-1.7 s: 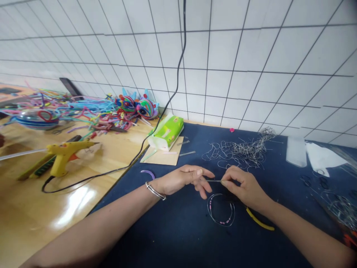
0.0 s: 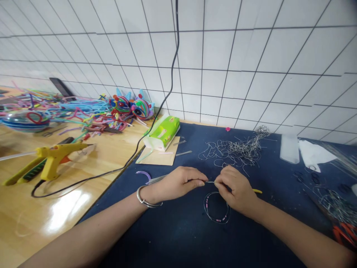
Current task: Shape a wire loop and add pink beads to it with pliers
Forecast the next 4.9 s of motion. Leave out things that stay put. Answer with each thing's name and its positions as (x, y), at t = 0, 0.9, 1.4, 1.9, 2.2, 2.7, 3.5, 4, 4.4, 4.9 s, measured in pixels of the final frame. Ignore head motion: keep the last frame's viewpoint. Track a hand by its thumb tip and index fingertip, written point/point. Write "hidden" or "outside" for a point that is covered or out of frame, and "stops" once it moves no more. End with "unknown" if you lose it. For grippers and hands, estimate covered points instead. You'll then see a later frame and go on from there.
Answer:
bundle of short straight silver wires: (210, 182) (209, 186) (209, 183) (207, 183) (208, 186) (208, 185) (203, 174) (205, 178) stops
left hand: (205, 184)/(211, 182) (203, 185)/(205, 190) (205, 183)/(207, 187) (205, 185)/(205, 191) (205, 188)/(205, 194) (206, 187)/(207, 192) (205, 174)/(203, 178) (207, 177)/(205, 183) stops
right hand: (219, 183)/(218, 188) (215, 186)/(213, 188) (214, 186)/(211, 183) (215, 185)/(212, 180) (216, 185)/(214, 187) (215, 185)/(214, 183) (240, 155)/(237, 154) (234, 160)/(230, 160) (235, 159)/(230, 159) (228, 153)/(222, 153)

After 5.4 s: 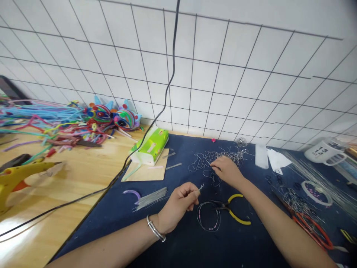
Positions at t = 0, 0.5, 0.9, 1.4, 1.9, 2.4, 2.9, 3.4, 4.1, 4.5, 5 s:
bundle of short straight silver wires: (198, 191) (197, 188) (197, 187) (194, 182) (194, 182) (195, 183) (196, 185) (200, 189) (203, 202) (203, 195) (201, 193)
thin silver binding wire: hidden hidden (209, 172) (200, 179) (199, 180) (199, 178) (198, 182) (204, 187) (209, 202) (209, 197) (203, 195)
left hand: (200, 191)/(199, 197) (198, 188)/(198, 194) (198, 188)/(198, 192) (195, 185)/(196, 187) (195, 185)/(196, 186) (195, 186)/(194, 189) (197, 188)/(197, 190) (200, 192)/(199, 197) (203, 202)/(200, 207) (203, 197)/(201, 202) (201, 195)/(199, 199)
right hand: (214, 167)/(211, 167) (211, 172)/(210, 174) (212, 171)/(212, 172) (208, 178)/(206, 180) (205, 184)/(203, 183) (206, 182)/(201, 177) (203, 182)/(198, 181) (211, 189)/(207, 188) (217, 203)/(214, 205) (216, 201)/(215, 200) (207, 198)/(203, 196)

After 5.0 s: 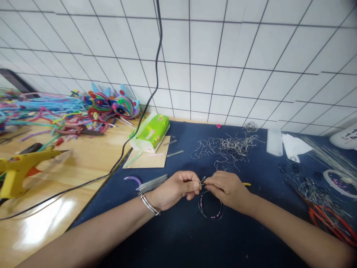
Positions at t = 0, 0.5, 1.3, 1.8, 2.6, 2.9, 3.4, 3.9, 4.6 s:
thin silver binding wire: (204, 184) (204, 188) (207, 180) (209, 179) (207, 184) (206, 186) (206, 183) (205, 189) (206, 188)
right hand: (208, 187)/(204, 185) (209, 190)/(206, 193) (219, 181)/(217, 183) (220, 181)/(216, 180) (214, 185)/(210, 184) (212, 187)/(208, 187) (215, 182)/(212, 187) (212, 188)/(210, 192) (209, 187)/(212, 190)

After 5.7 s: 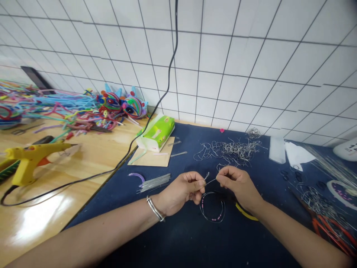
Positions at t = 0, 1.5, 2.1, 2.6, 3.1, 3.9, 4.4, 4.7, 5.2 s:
bundle of short straight silver wires: (205, 178) (205, 183) (207, 183) (208, 188) (209, 191) (205, 200) (199, 177) (202, 182) (203, 184)
left hand: (206, 182)/(204, 186) (206, 185)/(203, 188) (206, 184)/(205, 188) (208, 188)/(207, 192) (211, 191)/(209, 196) (209, 200)/(209, 196) (203, 178)/(201, 177) (205, 181)/(203, 181) (207, 184)/(205, 186)
right hand: (219, 177)/(219, 179) (206, 188)/(207, 191) (211, 185)/(211, 187) (210, 188)/(211, 187) (211, 188)/(212, 191) (210, 184)/(210, 186) (207, 194)/(209, 193) (205, 201)/(208, 199) (205, 207)/(210, 204)

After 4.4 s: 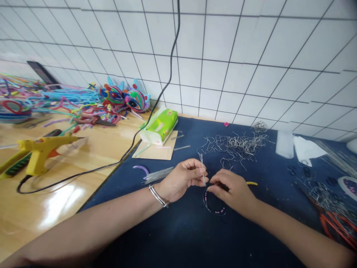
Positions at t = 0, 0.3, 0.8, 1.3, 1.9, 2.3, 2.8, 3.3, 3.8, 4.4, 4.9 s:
bundle of short straight silver wires: (202, 170) (205, 175) (207, 177) (206, 172) (206, 172) (206, 172) (206, 173) (206, 172) (203, 172) stops
thin silver binding wire: hidden hidden hidden hidden hidden hidden hidden hidden hidden (212, 144) (217, 150)
left hand: (206, 171)/(204, 170) (209, 174)/(207, 174) (211, 177)/(209, 178) (209, 173)/(207, 174) (209, 173)/(207, 174) (210, 174)/(208, 174) (210, 174)/(208, 174) (209, 173)/(208, 174) (207, 173)/(204, 174) stops
right hand: (210, 186)/(212, 186) (208, 194)/(212, 192) (208, 199)/(214, 197) (236, 160)/(229, 157) (237, 161)/(237, 165) (239, 159)/(238, 163) (240, 158)/(240, 163) (242, 156)/(242, 162) (225, 150)/(223, 152) (215, 145)/(214, 146) (221, 149)/(221, 151)

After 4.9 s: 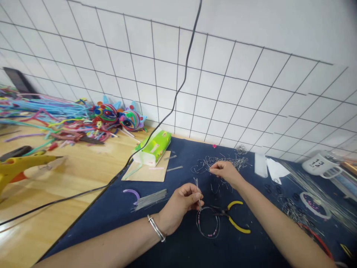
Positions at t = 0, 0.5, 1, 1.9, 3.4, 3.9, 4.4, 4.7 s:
bundle of short straight silver wires: (198, 194) (198, 192) (197, 192) (199, 192) (202, 198) (203, 198) (204, 202) (205, 203)
thin silver binding wire: (209, 171) (213, 173) (211, 169) (203, 189) (206, 188) (208, 192) stops
left hand: (202, 194)/(200, 195) (201, 192)/(200, 193) (200, 192)/(199, 193) (202, 194)/(202, 194) (204, 197)/(203, 199) (204, 201)/(203, 204) (207, 204)/(205, 206) (208, 204)/(205, 207)
right hand: (212, 171)/(211, 172) (217, 172)/(216, 174) (215, 169)/(215, 172) (208, 192)/(207, 195) (210, 190)/(206, 197) (214, 188)/(210, 194) (210, 191)/(207, 197) (209, 191)/(206, 198)

